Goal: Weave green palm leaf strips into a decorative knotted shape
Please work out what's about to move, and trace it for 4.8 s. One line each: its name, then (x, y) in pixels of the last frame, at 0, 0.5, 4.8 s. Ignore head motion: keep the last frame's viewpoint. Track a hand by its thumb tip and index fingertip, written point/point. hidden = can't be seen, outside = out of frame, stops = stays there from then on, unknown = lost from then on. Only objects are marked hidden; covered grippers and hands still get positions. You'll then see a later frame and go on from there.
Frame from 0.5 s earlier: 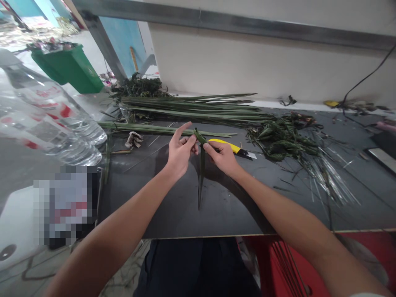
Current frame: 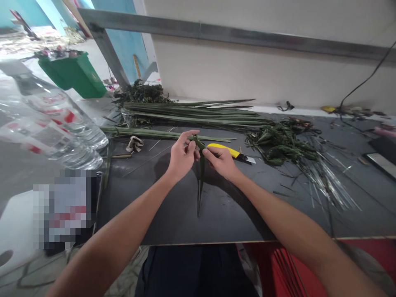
woven palm leaf knot: (201, 153) (202, 152) (204, 163)
left hand: (198, 142)/(199, 132) (203, 141)/(200, 132) (208, 151)/(213, 151)
right hand: (202, 149)/(210, 161) (203, 148)/(206, 160) (210, 139)/(207, 150)

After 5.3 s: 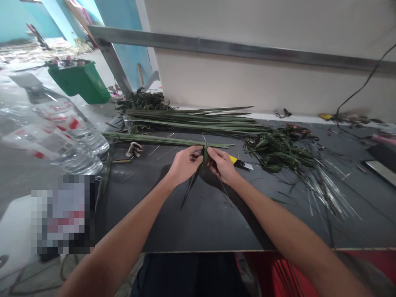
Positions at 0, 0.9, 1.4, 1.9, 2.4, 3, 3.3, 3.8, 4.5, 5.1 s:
woven palm leaf knot: (204, 160) (203, 163) (201, 167) (198, 171) (197, 164) (199, 158) (195, 160) (193, 156) (194, 157) (203, 162)
left hand: (201, 157)/(204, 150) (195, 157)/(198, 159) (195, 162)/(194, 168) (192, 170)/(192, 174) (188, 161)/(181, 168) (184, 164)/(180, 165) (199, 162)/(191, 165) (199, 156)/(186, 156) (195, 159)/(191, 154) (200, 169)/(201, 147)
right hand: (207, 148)/(208, 159) (204, 156)/(207, 166) (200, 162)/(209, 172) (197, 169)/(194, 174) (199, 162)/(203, 170) (201, 158)/(205, 168) (202, 155)/(207, 166) (200, 157)/(198, 163) (199, 158)/(198, 163) (204, 150)/(206, 158)

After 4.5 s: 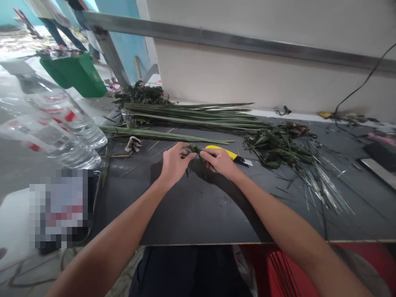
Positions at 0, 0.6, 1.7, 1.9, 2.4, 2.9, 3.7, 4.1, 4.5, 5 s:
woven palm leaf knot: (194, 152) (203, 157) (206, 156) (206, 155) (201, 156) (201, 154) (199, 156) stops
left hand: (195, 154)/(191, 149) (200, 164)/(202, 142) (204, 162)/(203, 146) (201, 160)/(202, 148) (199, 157)/(199, 152) (200, 156)/(199, 148) (202, 158)/(201, 163) (197, 157)/(197, 159) stops
right hand: (199, 153)/(198, 158) (205, 145)/(207, 153) (207, 141)/(209, 153) (208, 141)/(211, 152) (204, 147)/(206, 151) (202, 149)/(204, 153) (200, 152)/(202, 154) (199, 153)/(202, 155) (199, 154)/(202, 156) (197, 157)/(200, 158)

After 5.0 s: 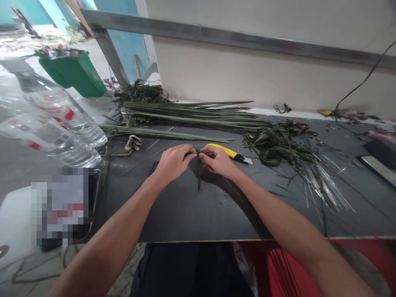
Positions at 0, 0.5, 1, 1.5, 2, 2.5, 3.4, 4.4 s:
left hand: (194, 154)/(195, 156) (192, 152)/(196, 152) (192, 150)/(196, 148) (189, 145)/(193, 141) (190, 144)/(192, 141) (192, 147)/(195, 143) (197, 152)/(194, 153) (192, 147)/(193, 148)

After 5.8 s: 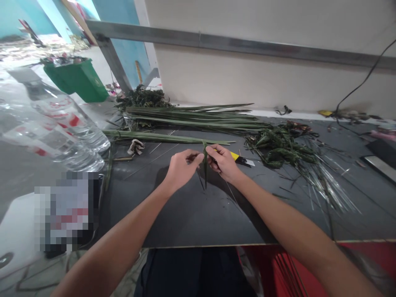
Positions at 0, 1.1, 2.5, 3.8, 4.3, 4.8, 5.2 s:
woven palm leaf knot: (205, 157) (208, 154) (187, 177) stops
long green palm leaf strip: (170, 139) (170, 139) (170, 139) (170, 139) (170, 139) (165, 140) (170, 127)
long green palm leaf strip: hidden hidden (159, 135) (164, 121) (172, 125) (169, 128) hidden
left hand: (203, 157)/(202, 158) (203, 163)/(205, 162) (187, 153)/(187, 150) (186, 148)/(187, 150) (186, 149)/(188, 152) stops
right hand: (206, 147)/(207, 152) (211, 144)/(207, 149) (210, 147)/(209, 147) (224, 144)/(222, 144) (225, 135)/(224, 136) (201, 142)/(200, 143) (223, 134)/(225, 137)

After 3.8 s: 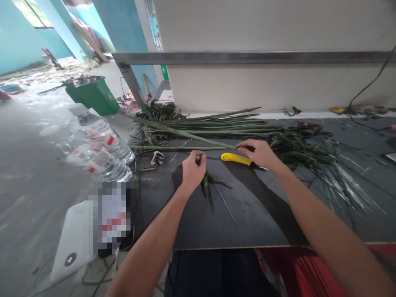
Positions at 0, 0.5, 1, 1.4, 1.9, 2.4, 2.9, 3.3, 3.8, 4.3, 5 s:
long green palm leaf strip: (184, 148) (184, 148) (183, 149) (189, 137) (181, 144) (199, 145) (194, 145) (197, 157) (179, 150) (181, 135) (189, 133)
small crumpled grey rag: (157, 158) (157, 158) (157, 158) (157, 158) (157, 158) (157, 158) (175, 154) (190, 150) (203, 158) (215, 158) (215, 159)
left hand: (203, 156)/(204, 158) (204, 157)/(205, 159) (206, 158)/(208, 159) (205, 158)/(207, 159) (214, 154)/(215, 152) (202, 153)/(202, 154) (165, 155)/(163, 154) (193, 150)/(194, 149) (204, 150)/(203, 154) (215, 154)/(214, 152) (214, 153)/(216, 151)
right hand: (238, 149)/(235, 149) (238, 141)/(237, 142) (214, 148)/(214, 149) (236, 141)/(238, 143) (244, 169)/(243, 168) (229, 175)/(230, 175) (222, 168)/(223, 165) (225, 171)/(222, 168) (229, 166)/(226, 166) (218, 169)/(220, 167) (218, 172)/(220, 172)

